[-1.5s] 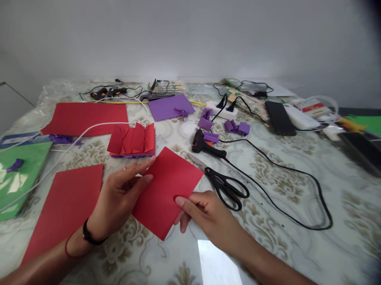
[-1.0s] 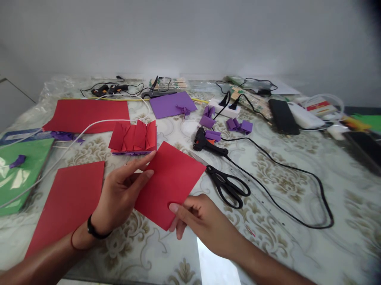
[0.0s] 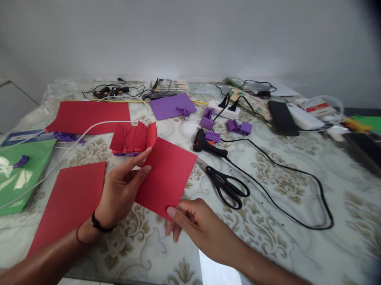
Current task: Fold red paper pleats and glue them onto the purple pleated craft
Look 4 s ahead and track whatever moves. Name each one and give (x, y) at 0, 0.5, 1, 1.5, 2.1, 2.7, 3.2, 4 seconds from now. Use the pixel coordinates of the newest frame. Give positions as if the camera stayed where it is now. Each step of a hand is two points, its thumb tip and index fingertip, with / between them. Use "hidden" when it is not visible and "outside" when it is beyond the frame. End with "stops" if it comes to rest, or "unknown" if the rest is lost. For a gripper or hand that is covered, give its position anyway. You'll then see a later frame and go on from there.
red paper sheet with creases: (166, 177) (174, 188) (176, 227) (169, 230) (165, 185) (166, 184) (176, 209) (174, 204)
left hand: (152, 167)/(149, 150) (158, 176)/(156, 170) (169, 195)/(168, 182) (165, 191)/(163, 200) (146, 157)/(140, 164) (149, 165)/(150, 166) (166, 208)/(154, 213) (172, 200)/(164, 212)
right hand: (165, 205)/(170, 227) (192, 175)/(194, 196) (180, 196)/(195, 216) (176, 204)/(183, 216) (192, 181)/(192, 187) (200, 187)/(193, 184) (193, 191)/(193, 199) (199, 173)/(196, 183)

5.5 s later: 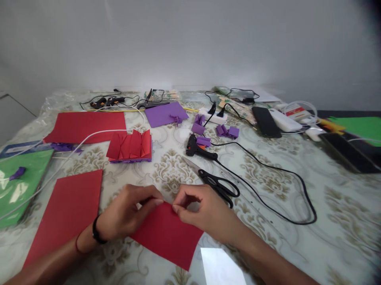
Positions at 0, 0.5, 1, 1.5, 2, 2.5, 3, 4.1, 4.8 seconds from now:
red paper sheet with creases: (168, 234) (167, 215) (169, 237) (163, 214) (168, 227) (186, 193) (169, 181) (163, 198) (170, 226)
left hand: (160, 198)/(162, 207) (152, 185)/(151, 193) (166, 210)/(170, 213) (155, 197)/(153, 203) (158, 207)/(161, 210) (143, 178)/(141, 182) (156, 183)/(153, 199) (150, 184)/(153, 162) (163, 197)/(164, 195)
right hand: (175, 209)/(177, 214) (187, 191)/(185, 192) (178, 212)/(176, 216) (197, 198)/(196, 201) (177, 206)/(176, 212) (200, 178)/(201, 184) (191, 174)/(191, 171) (185, 195)/(176, 188) (174, 200)/(172, 202)

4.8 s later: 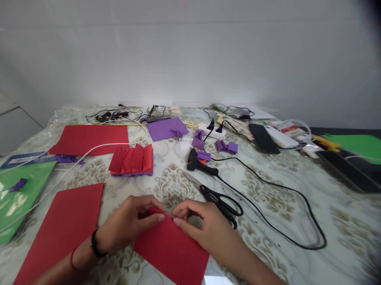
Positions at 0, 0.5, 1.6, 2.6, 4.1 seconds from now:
red paper sheet with creases: (172, 249) (167, 256) (173, 239) (165, 202) (174, 223)
left hand: (165, 215)/(165, 212) (161, 221)/(161, 226) (148, 218)/(151, 222) (149, 190)/(147, 175) (147, 216)/(164, 217)
right hand: (176, 219)/(173, 220) (182, 230)/(181, 234) (183, 219)/(183, 229) (184, 237)/(173, 193) (200, 220)/(181, 215)

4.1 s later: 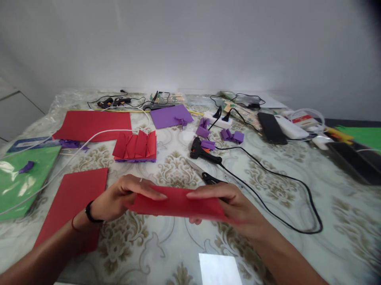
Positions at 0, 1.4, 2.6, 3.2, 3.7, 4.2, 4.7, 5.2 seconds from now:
red paper sheet with creases: (177, 203) (172, 220) (170, 220) (169, 196) (166, 195) (166, 196) (166, 201) (171, 211)
left hand: (151, 197)/(167, 198) (157, 192)/(161, 174) (157, 198)/(166, 184) (158, 191)/(161, 175) (164, 196)/(164, 178) (147, 176)/(150, 183) (147, 179)/(145, 189) (158, 195)/(160, 181)
right hand: (203, 202)/(184, 197) (187, 194)/(179, 181) (194, 194)/(181, 189) (185, 195)/(182, 187) (181, 201)/(188, 199) (186, 198)/(192, 195) (185, 204)/(190, 197) (189, 192)/(191, 190)

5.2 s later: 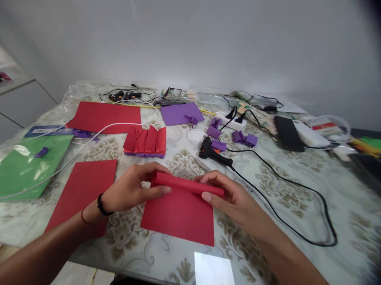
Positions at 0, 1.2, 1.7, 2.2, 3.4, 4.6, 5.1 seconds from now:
red paper sheet with creases: (180, 207) (180, 220) (180, 209) (175, 225) (175, 246) (167, 214) (168, 211)
left hand: (169, 190)/(171, 177) (172, 192)/(172, 171) (173, 188)/(174, 190) (178, 200)/(172, 209) (180, 215)/(157, 215) (171, 193)/(165, 199) (172, 190)/(170, 193)
right hand: (200, 190)/(201, 188) (194, 196)/(187, 182) (196, 194)/(190, 177) (184, 199)/(195, 212) (180, 194)/(184, 209) (184, 202)/(199, 216) (190, 192)/(193, 203)

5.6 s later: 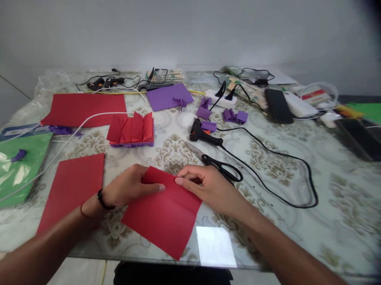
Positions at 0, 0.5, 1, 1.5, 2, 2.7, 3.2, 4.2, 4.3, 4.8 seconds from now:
red paper sheet with creases: (164, 211) (163, 224) (153, 195) (166, 220) (156, 206) (162, 216) (172, 210) (167, 177) (168, 182) (171, 192)
left hand: (167, 187)/(167, 187) (168, 183)/(168, 189) (150, 158)/(148, 164) (167, 181)/(169, 185) (157, 174)/(157, 177) (164, 188)/(168, 191) (148, 176)/(152, 178) (152, 159)/(150, 155) (153, 162)/(152, 156) (166, 188)/(164, 190)
right hand: (176, 180)/(176, 185) (171, 189)/(172, 191) (194, 168)/(196, 173) (178, 186)/(177, 190) (196, 184)/(194, 185) (174, 188)/(173, 192) (188, 182)/(187, 186) (185, 191)/(173, 182) (185, 195)/(175, 189) (181, 191)/(187, 198)

